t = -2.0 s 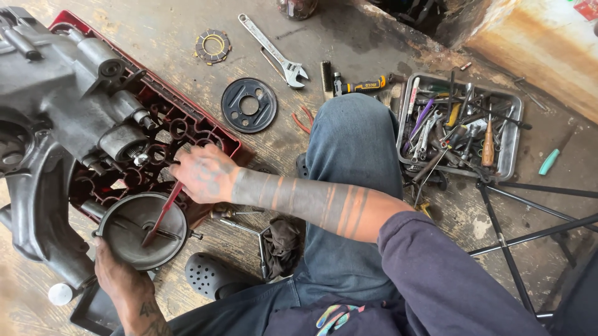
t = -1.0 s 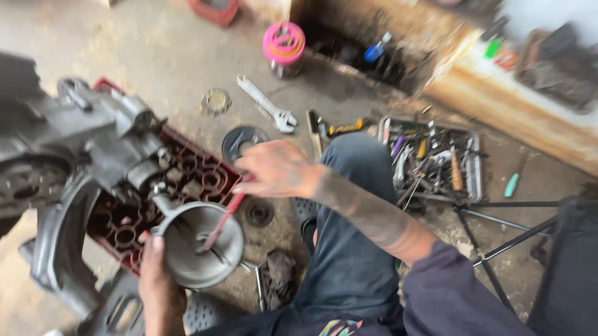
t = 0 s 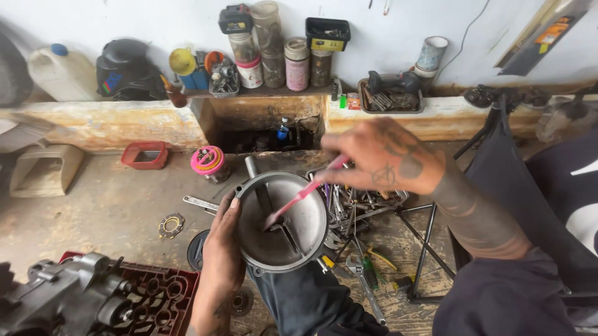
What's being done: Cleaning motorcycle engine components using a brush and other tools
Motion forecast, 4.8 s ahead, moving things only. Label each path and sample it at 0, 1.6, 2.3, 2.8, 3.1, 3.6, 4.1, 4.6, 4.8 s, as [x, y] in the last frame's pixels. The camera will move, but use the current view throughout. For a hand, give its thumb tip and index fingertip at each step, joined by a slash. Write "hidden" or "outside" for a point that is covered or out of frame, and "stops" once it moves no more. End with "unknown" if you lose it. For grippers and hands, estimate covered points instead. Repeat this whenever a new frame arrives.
round metal clutch cover: [278, 222] hidden outside outside outside outside outside outside outside
red toothbrush: [304, 193] outside outside outside outside outside outside outside outside
right hand: [317, 185]/[341, 168] outside outside outside/[102, 333] outside outside outside outside outside

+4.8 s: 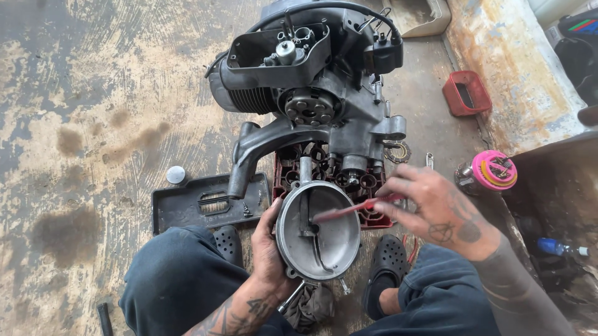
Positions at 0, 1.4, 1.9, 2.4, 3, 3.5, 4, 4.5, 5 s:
red toothbrush: [361, 205] [355, 219] [358, 209] [359, 213] [358, 222] [355, 220] [363, 190] [355, 213] [350, 224]
left hand: [277, 200]/[298, 197] [279, 202]/[300, 200] [281, 201]/[303, 199] [282, 200]/[306, 200] [282, 201]/[304, 199] [282, 200]/[307, 198] [286, 203]/[308, 203] [287, 201]/[309, 202] [288, 202]/[320, 205]
right hand: [374, 212]/[379, 206] [370, 215]/[375, 208] [371, 210]/[377, 204] [372, 213]/[377, 208] [370, 217]/[378, 210] [370, 217]/[376, 210] [370, 196]/[379, 191] [367, 210]/[378, 207] [362, 218]/[367, 211]

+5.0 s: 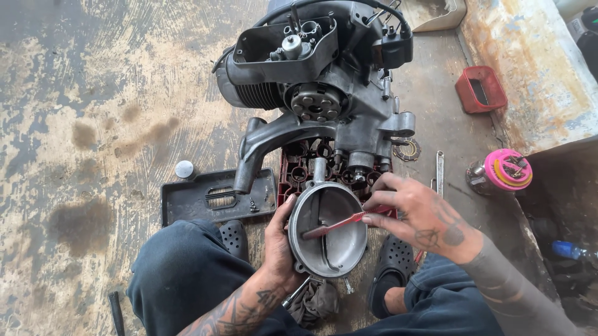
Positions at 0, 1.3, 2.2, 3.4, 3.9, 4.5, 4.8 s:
round metal clutch cover: [327, 230] [319, 219] [316, 223] stops
red toothbrush: [353, 219] [382, 209] [382, 216] [374, 227] [383, 211] [384, 216] [374, 230]
left hand: [292, 195]/[323, 199] [283, 189]/[305, 186] [278, 194]/[299, 187] [285, 197]/[305, 193] [282, 197]/[301, 189] stops
right hand: [366, 213]/[371, 206] [389, 217]/[398, 216] [391, 214]/[405, 208] [385, 222]/[400, 216] [391, 214]/[405, 211] [392, 216]/[407, 211] [388, 223]/[400, 220]

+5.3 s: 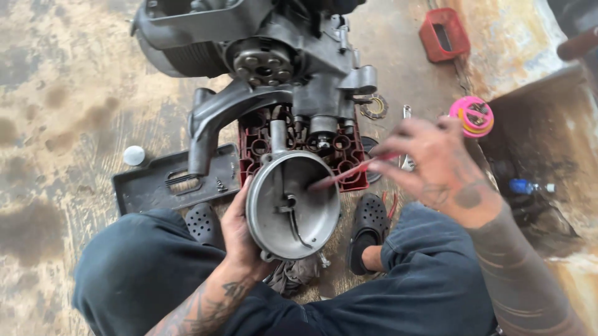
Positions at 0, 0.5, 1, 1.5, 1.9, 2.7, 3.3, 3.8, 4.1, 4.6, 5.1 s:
round metal clutch cover: [292, 205] [293, 209] [296, 210] [293, 208] [280, 200] [273, 202] [276, 199] [280, 202] [291, 211] [295, 216] [274, 200]
red toothbrush: [357, 169] [340, 206] [332, 180] [329, 186] [324, 184] [328, 198] [317, 195] [314, 199] [318, 179] [335, 161] [340, 187]
left hand: [249, 179]/[277, 169] [249, 177]/[284, 176] [251, 179]/[293, 175] [244, 178]/[282, 168] [224, 192]/[257, 168] [210, 190]/[255, 164] [221, 188]/[252, 166] [226, 182]/[266, 165] [237, 183]/[286, 170] [246, 181]/[293, 176] [226, 172]/[260, 162]
right hand: [366, 178]/[370, 167] [352, 198]/[353, 187] [347, 184]/[351, 172] [346, 183]/[351, 175] [342, 189]/[342, 179] [353, 203]/[339, 190] [347, 191]/[329, 180] [339, 201]/[328, 186] [341, 180]/[333, 166] [354, 168]/[347, 155] [361, 189]/[351, 183]

